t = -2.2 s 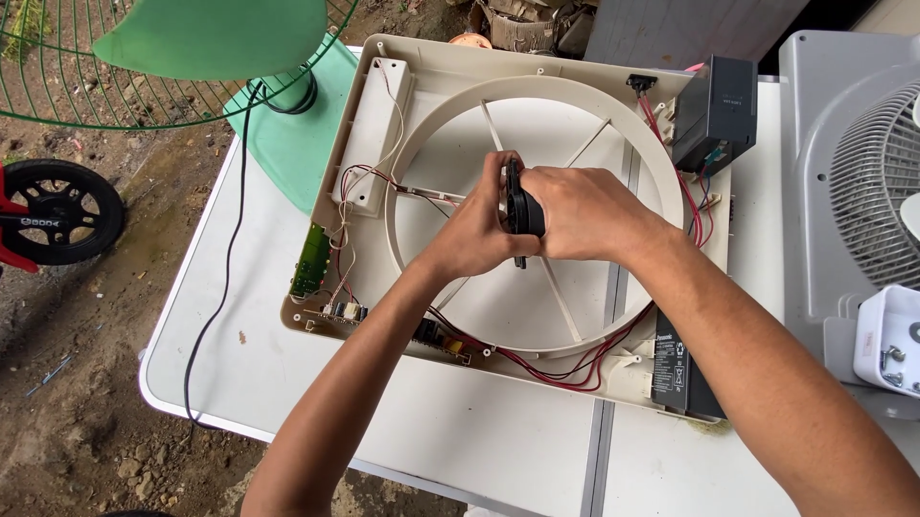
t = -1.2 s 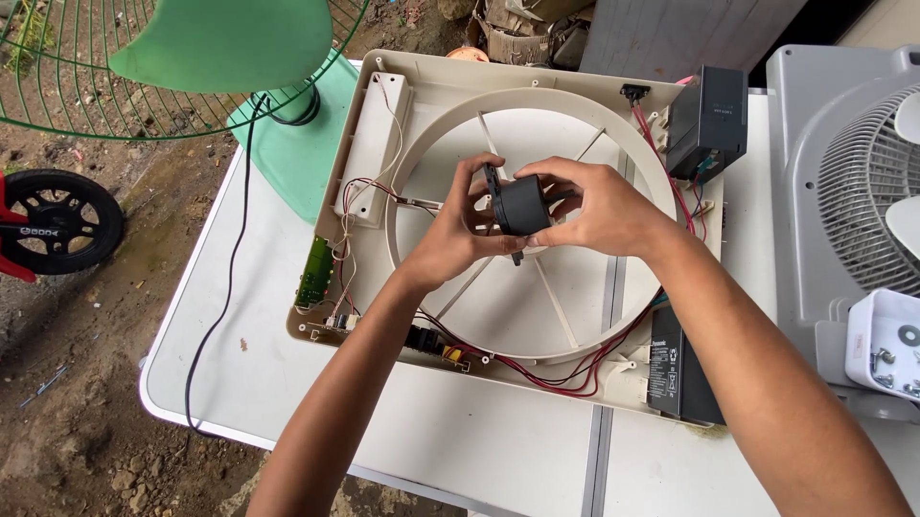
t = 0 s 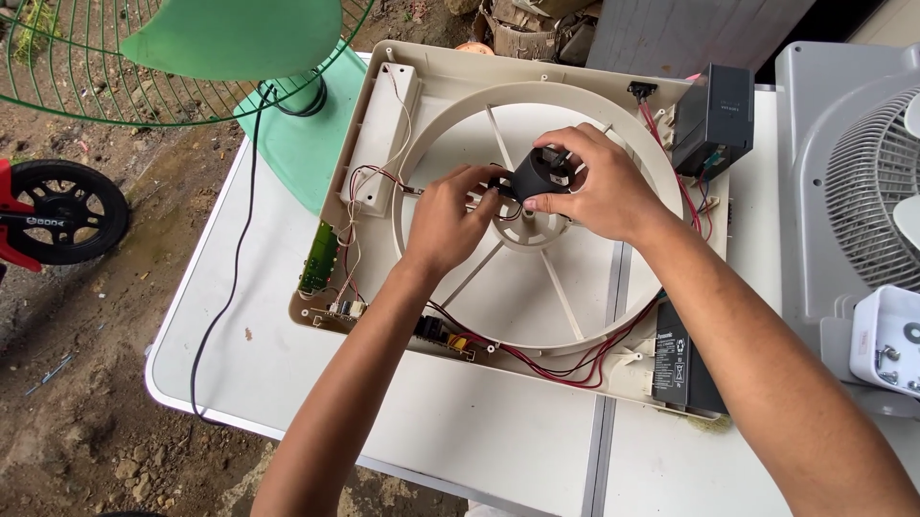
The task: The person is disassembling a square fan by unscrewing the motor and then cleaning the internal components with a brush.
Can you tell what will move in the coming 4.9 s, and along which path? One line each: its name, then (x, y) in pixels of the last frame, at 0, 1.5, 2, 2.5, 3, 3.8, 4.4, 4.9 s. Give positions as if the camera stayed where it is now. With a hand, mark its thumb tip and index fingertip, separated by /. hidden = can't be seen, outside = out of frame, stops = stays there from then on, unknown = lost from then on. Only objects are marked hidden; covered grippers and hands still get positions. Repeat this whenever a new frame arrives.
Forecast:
black fan motor with mounting bracket: (538, 177) (522, 223) (525, 213) (461, 168) (469, 149) (504, 158) (504, 155) (492, 169)
wooden paintbrush with red tip: (706, 419) (706, 419) (706, 419) (648, 446) (715, 229) (573, 208) (590, 172) (560, 168)
left hand: (496, 193)/(504, 171) (523, 259)/(526, 196) (535, 248)/(521, 190) (451, 148)/(463, 156) (469, 111)/(488, 144) (526, 118)/(511, 154) (512, 118)/(515, 150) (501, 121)/(507, 154)
right hand: (530, 207)/(534, 143) (888, 322)/(886, 291) (651, 437)/(656, 404) (676, 470)/(653, 439) (663, 213)/(688, 204) (544, 205)/(534, 200) (570, 176)/(571, 166) (557, 181)/(546, 162)

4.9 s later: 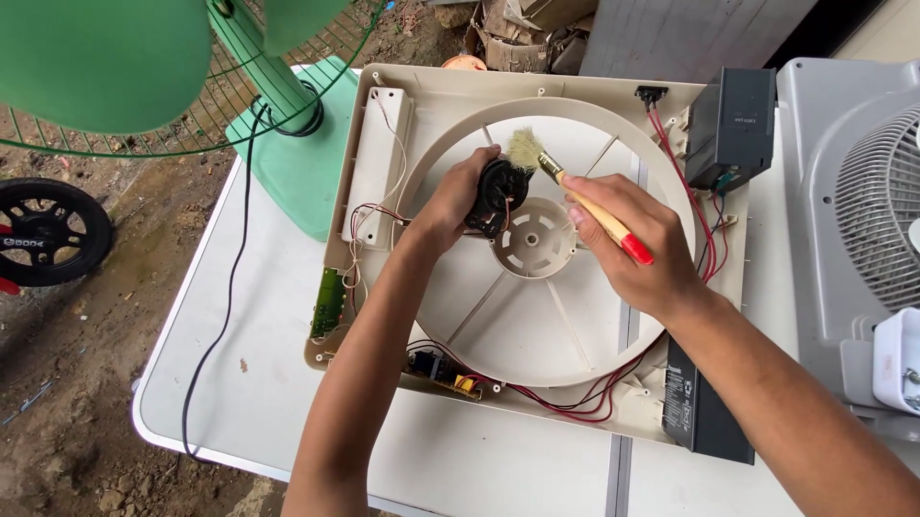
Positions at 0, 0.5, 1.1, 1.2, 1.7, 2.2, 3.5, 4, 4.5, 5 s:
black fan motor with mounting bracket: (499, 191) (495, 188) (496, 187) (499, 185) (491, 187) (492, 189) (466, 167) (458, 160) (467, 165) (471, 170)
wooden paintbrush with red tip: (581, 198) (575, 228) (556, 174) (524, 234) (542, 216) (535, 229) (542, 214) (573, 205) (556, 192) (555, 201)
left hand: (509, 143)/(513, 175) (495, 147)/(516, 170) (492, 152)/(512, 162) (495, 155)/(511, 163) (489, 149)/(512, 163) (496, 150)/(516, 168) (465, 137)/(478, 129) (450, 169)/(466, 130) (456, 188)/(479, 127) (461, 192)/(485, 140)
right hand: (574, 209)/(561, 189) (572, 228)/(550, 222) (550, 181)/(539, 165) (521, 231)/(504, 234) (540, 220)/(531, 224) (530, 227)/(527, 236) (537, 213)/(523, 210) (575, 199)/(556, 192) (549, 195)/(538, 197) (548, 202)/(534, 200)

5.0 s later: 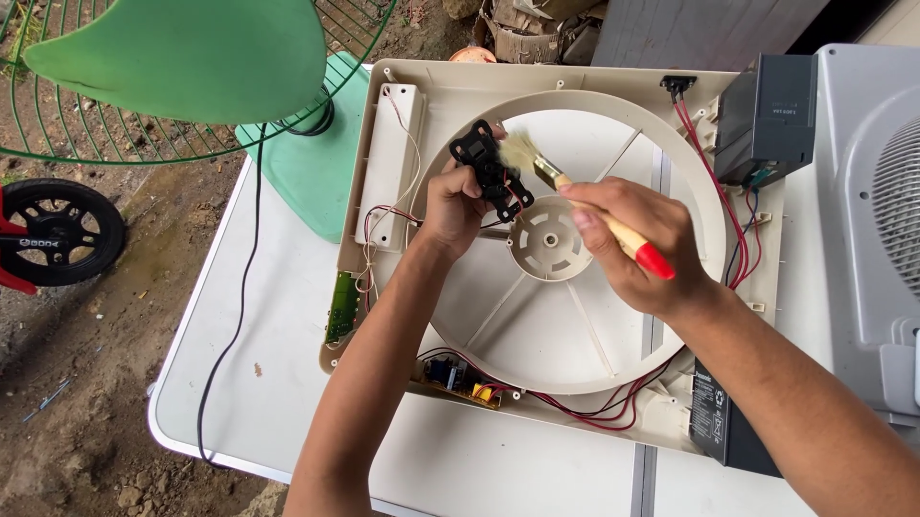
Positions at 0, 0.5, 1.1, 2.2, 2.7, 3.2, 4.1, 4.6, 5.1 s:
black fan motor with mounting bracket: (489, 169) (505, 177) (506, 185) (512, 197) (511, 189) (515, 195) (525, 199) (525, 202) (520, 195)
wooden paintbrush with red tip: (586, 205) (582, 195) (581, 233) (582, 225) (581, 212) (565, 218) (565, 201) (563, 210) (661, 202)
left hand: (479, 192)/(503, 138) (503, 191)/(523, 141) (512, 144)/(532, 157) (524, 152)/(537, 172) (511, 148)/(532, 173) (514, 160)/(528, 176) (528, 158)/(543, 175) (521, 162)/(536, 172) (512, 165)/(517, 187)
right hand: (576, 205)/(560, 203) (572, 209)/(563, 203) (563, 227)/(560, 231) (552, 215)/(543, 197) (566, 208)/(571, 223) (538, 225)/(547, 237) (549, 215)/(550, 213) (537, 221)/(543, 219) (639, 218)/(649, 221)

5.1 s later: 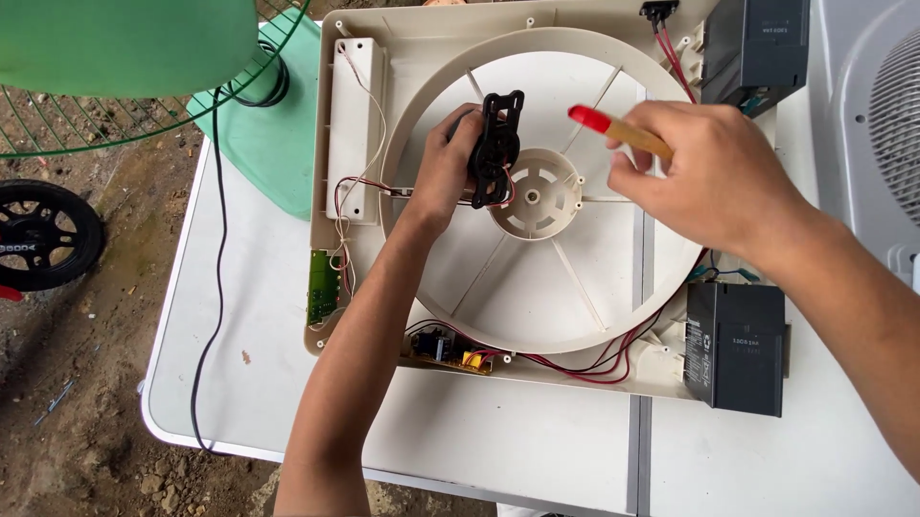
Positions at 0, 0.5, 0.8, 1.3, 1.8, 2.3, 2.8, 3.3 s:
black fan motor with mounting bracket: (494, 148) (492, 150) (491, 151) (491, 153) (481, 148) (473, 134) (477, 137) (474, 147)
wooden paintbrush with red tip: (644, 141) (739, 331) (773, 318) (744, 323) (647, 121) (524, 191) (545, 142) (521, 170)
black lead-acid battery: (736, 348) (732, 345) (748, 342) (734, 340) (721, 359) stops
left hand: (483, 115)/(491, 139) (480, 116)/(494, 136) (478, 116)/(492, 139) (478, 121)/(495, 140) (467, 113)/(485, 149) (455, 97)/(481, 124) (467, 101)/(492, 124) (468, 101)/(470, 159)
right hand: (621, 160)/(632, 162) (723, 412)/(736, 275) (750, 416)/(758, 259) (739, 406)/(750, 266) (590, 96)/(539, 150) (477, 177)/(476, 181) (498, 161)/(504, 118) (506, 165)/(498, 144)

